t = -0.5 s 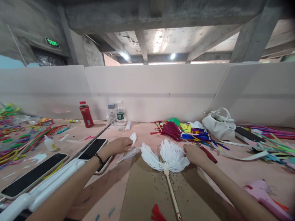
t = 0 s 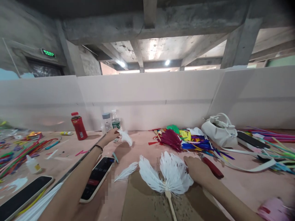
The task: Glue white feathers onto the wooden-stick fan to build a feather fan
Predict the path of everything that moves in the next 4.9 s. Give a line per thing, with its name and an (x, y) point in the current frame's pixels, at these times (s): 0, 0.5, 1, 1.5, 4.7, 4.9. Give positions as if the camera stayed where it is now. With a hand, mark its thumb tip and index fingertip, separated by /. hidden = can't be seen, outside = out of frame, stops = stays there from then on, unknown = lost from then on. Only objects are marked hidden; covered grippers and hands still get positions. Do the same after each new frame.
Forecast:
small white feather: (125, 137) (139, 159) stops
small clear plastic cup: (117, 140) (117, 140) (117, 140) (123, 136) (162, 145) (162, 145)
left hand: (125, 132)/(125, 130) (138, 142)/(135, 144) (119, 133)/(118, 129) (127, 136)/(126, 132) outside/(175, 188) outside/(178, 188)

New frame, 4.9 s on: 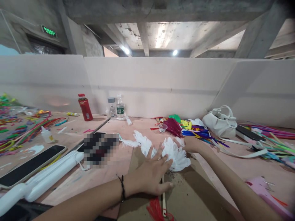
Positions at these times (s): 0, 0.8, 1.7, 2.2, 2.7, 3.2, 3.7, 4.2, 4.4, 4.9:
white feather fan with wooden handle and red tassel: (166, 158) (165, 159) (152, 133) (162, 148) (162, 150) (163, 158) (167, 169) (165, 168) stops
broad white feather: (179, 142) (199, 124) (206, 121) (181, 125) (178, 130) (189, 132) (159, 158) (153, 168) (150, 168) (146, 170)
left hand: (175, 188)/(174, 161) (158, 159)/(158, 157) (154, 140)/(148, 139) (161, 148)/(156, 155) (161, 152)/(156, 156) (165, 159)/(161, 148) (160, 142)/(157, 146) (159, 151)/(163, 147) (157, 151)/(161, 150) (160, 152)/(160, 156)
right hand: (182, 149)/(185, 149) (184, 124)/(187, 129) (190, 119)/(189, 121) (174, 129)/(176, 129) (168, 137)/(170, 137) (175, 131)/(175, 132) (161, 150)/(156, 151) (166, 144)/(162, 143) (164, 147)/(161, 147) (161, 150)/(162, 153)

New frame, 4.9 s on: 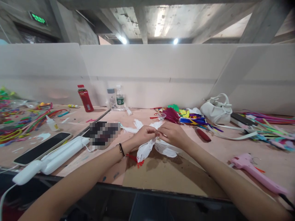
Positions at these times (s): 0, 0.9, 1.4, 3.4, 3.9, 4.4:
white feather fan with wooden handle and red tassel: (161, 147) (161, 147) (161, 147) (161, 147) (161, 147) (158, 141)
broad white feather: (145, 150) (147, 151) (151, 148) (149, 149) (153, 146) (168, 110)
left hand: (158, 135)/(158, 138) (154, 132)/(153, 137) (156, 131)/(156, 135) (157, 130)/(157, 133) (157, 128)/(157, 131) (157, 135)/(151, 138)

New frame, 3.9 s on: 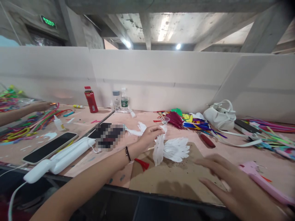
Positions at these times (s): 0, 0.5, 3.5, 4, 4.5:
white feather fan with wooden handle and red tassel: (169, 149) (164, 145) hidden (162, 141) (163, 141)
broad white feather: (159, 150) (174, 114) (176, 127) stops
left hand: (163, 132)/(163, 135) (163, 139)/(157, 141) unknown

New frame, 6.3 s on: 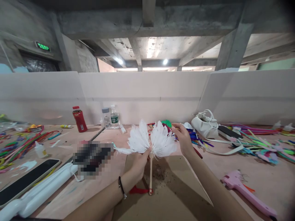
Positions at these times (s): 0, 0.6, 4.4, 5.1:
white feather fan with wooden handle and red tassel: (152, 147) (156, 157) (157, 165) (157, 165)
broad white feather: (163, 136) (156, 138) (156, 151) (145, 149)
left hand: (153, 147)/(151, 147) (158, 158)/(159, 155) (152, 155)/(156, 158) (150, 146)/(151, 147)
right hand: (172, 126)/(171, 125) (155, 147)/(157, 148) (161, 147)/(161, 148) (152, 142)/(151, 147)

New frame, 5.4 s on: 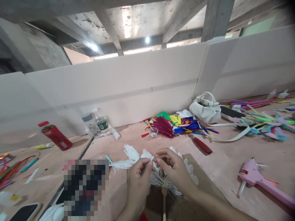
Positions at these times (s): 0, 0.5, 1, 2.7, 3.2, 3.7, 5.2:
broad white feather: (154, 167) (155, 172) (156, 176) (159, 209) (159, 212) (163, 220) (173, 133)
left hand: (153, 161)/(154, 165) (154, 164)/(155, 170) (155, 169)/(157, 174) (157, 167)/(158, 173) (163, 180)/(163, 171) (170, 197)/(173, 192) unknown
right hand: (157, 158)/(155, 156) (159, 165)/(155, 169) (161, 166)/(158, 171) (186, 141)/(185, 147) unknown

